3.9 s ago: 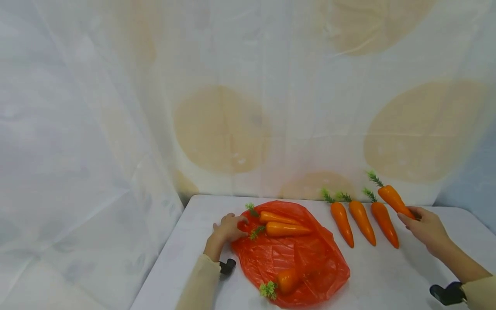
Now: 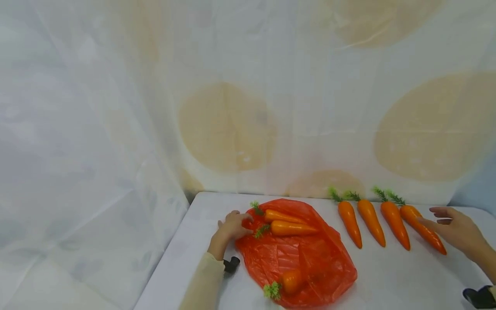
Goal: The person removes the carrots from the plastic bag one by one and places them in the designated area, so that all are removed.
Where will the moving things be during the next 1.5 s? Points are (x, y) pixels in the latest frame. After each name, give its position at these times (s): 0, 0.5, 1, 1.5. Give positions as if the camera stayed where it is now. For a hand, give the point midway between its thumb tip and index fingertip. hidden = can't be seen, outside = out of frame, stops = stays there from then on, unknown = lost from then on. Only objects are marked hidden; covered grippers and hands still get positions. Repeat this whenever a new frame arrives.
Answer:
right hand: (427, 218) (394, 211) (368, 214) unknown

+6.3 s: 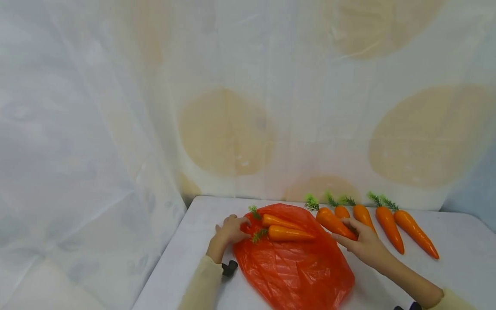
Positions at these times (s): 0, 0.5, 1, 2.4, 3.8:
orange toy carrot: (335, 224) (348, 226) (361, 231) (372, 256) (373, 258)
right hand: (335, 229) (347, 231) (362, 235) (374, 255) unknown

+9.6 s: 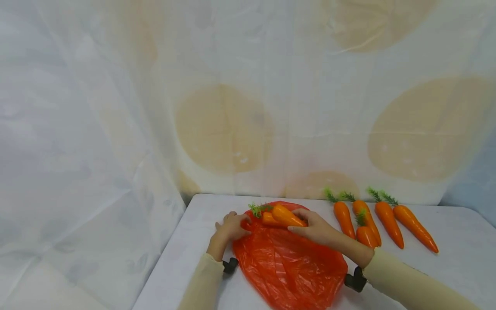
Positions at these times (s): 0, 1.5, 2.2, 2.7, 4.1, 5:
orange toy carrot: (290, 218) (310, 215) (321, 217) (334, 220) (386, 231) (392, 235)
right hand: (288, 221) (306, 219) (319, 221) (332, 223) (385, 234) (390, 241)

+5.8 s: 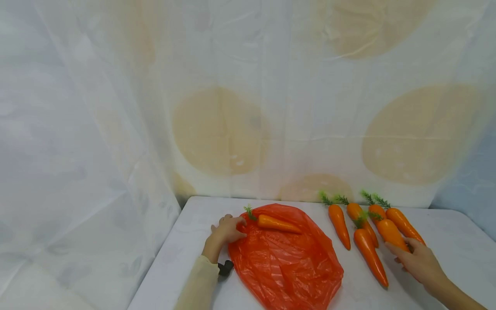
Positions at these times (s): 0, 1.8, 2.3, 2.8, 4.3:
orange toy carrot: (394, 237) hidden (391, 261) stops

